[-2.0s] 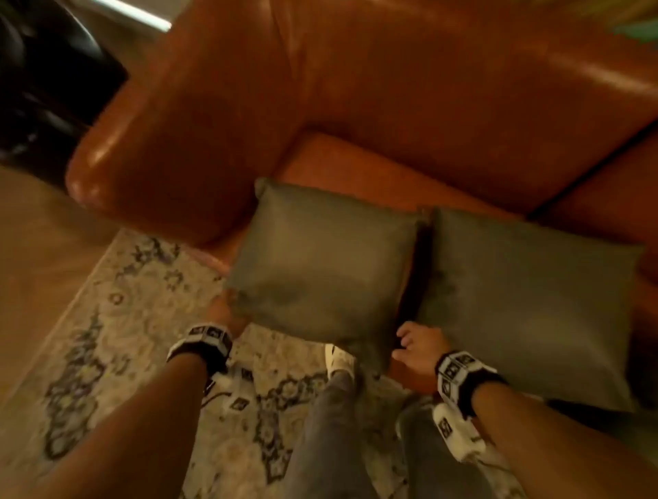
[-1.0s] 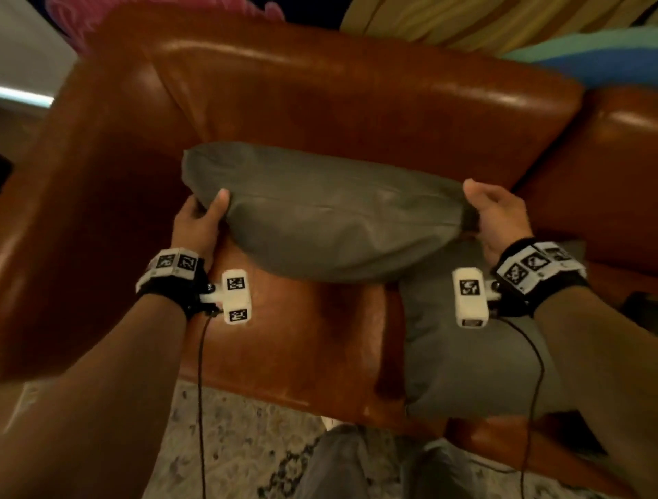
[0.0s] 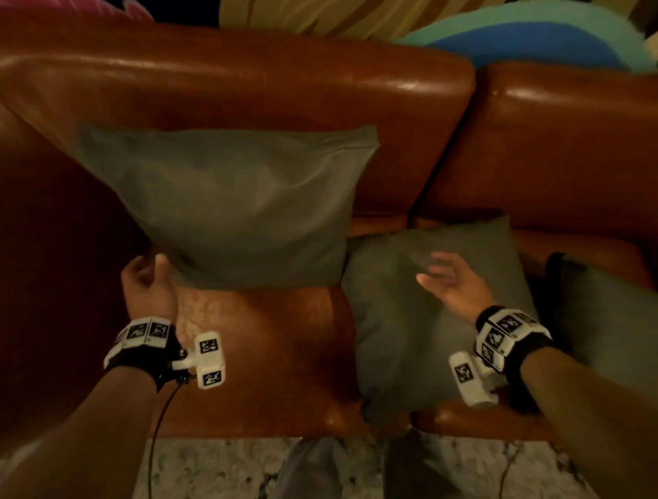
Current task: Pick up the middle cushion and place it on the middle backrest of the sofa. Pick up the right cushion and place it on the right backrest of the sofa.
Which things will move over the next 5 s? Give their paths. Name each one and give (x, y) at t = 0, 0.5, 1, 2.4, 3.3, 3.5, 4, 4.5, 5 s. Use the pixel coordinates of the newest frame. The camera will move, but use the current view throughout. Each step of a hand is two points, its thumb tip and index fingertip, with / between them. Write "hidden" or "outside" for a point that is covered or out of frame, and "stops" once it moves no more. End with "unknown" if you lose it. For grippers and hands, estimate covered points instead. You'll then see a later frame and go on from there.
grey-green square cushion: (432, 314) (461, 311) (492, 344) (584, 235) outside stops
grey-green square cushion: (609, 324) (609, 324) (609, 324) (609, 324) (600, 356) (585, 350) (577, 352) (560, 358) (605, 282)
left hand: (159, 257)/(147, 258) (420, 340)/(378, 325) (394, 323)/(375, 325) (421, 264)/(403, 268) (639, 321)/(618, 278) (608, 363)/(558, 335) (640, 316)/(615, 277) (610, 323)/(548, 308) outside/(610, 242)
right hand: (416, 278)/(426, 258) (520, 322)/(529, 322) (537, 319)/(537, 328) (557, 290)/(557, 280) outside outside outside outside outside

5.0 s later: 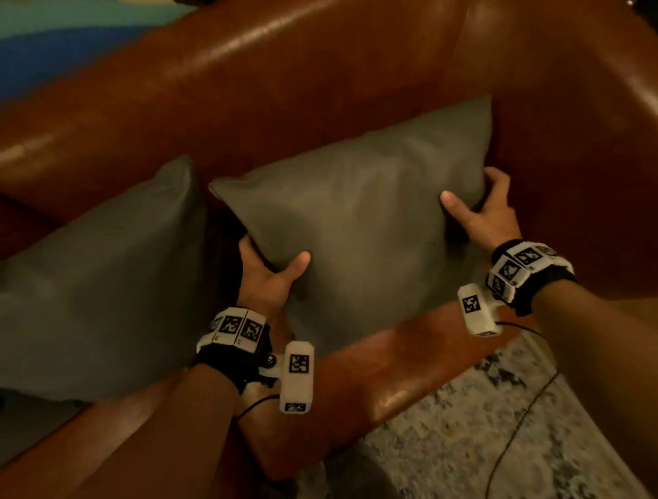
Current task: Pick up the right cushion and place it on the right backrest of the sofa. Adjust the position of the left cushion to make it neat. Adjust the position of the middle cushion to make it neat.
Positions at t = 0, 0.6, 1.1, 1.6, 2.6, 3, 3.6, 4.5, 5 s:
grey-green square cushion: (29, 422) (29, 422) (29, 422) (29, 422) outside outside outside stops
grey-green square cushion: (103, 293) (103, 293) (103, 293) (103, 293) (103, 293) (103, 293) (103, 293) (84, 308) (100, 304)
grey-green square cushion: (365, 226) (314, 170) (323, 172) stops
left hand: (306, 253)/(259, 228) (258, 221)/(203, 206) (174, 343)/(173, 346) outside outside outside outside outside outside
right hand: (443, 194)/(479, 172) (372, 145)/(409, 109) (330, 338)/(299, 332) (21, 447)/(0, 452) outside outside (99, 394)/(84, 406) (98, 274)/(161, 233) (107, 261)/(165, 232)

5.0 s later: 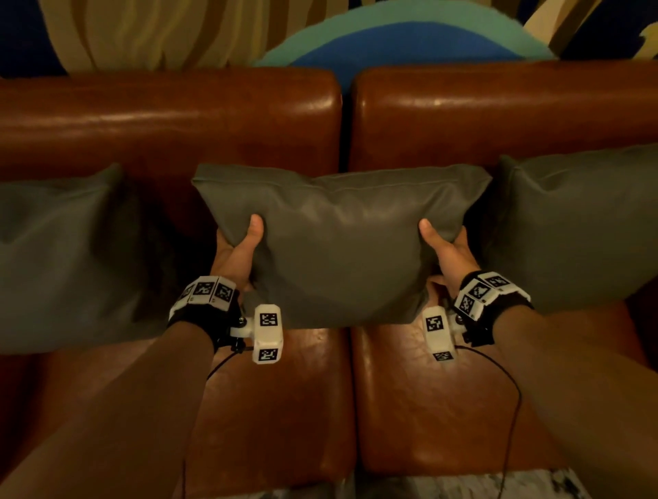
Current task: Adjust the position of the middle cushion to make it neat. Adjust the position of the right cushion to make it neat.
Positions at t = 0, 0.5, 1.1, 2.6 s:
grey-green square cushion: (339, 245) (334, 244) (302, 246) (302, 246)
grey-green square cushion: (581, 228) (581, 228) (581, 228) (619, 212)
left hand: (261, 210)/(235, 208) (258, 242)/(227, 241) (493, 291)/(478, 280) (566, 252)/(517, 216)
right hand: (419, 220)/(443, 215) (441, 244)/(447, 240) outside outside

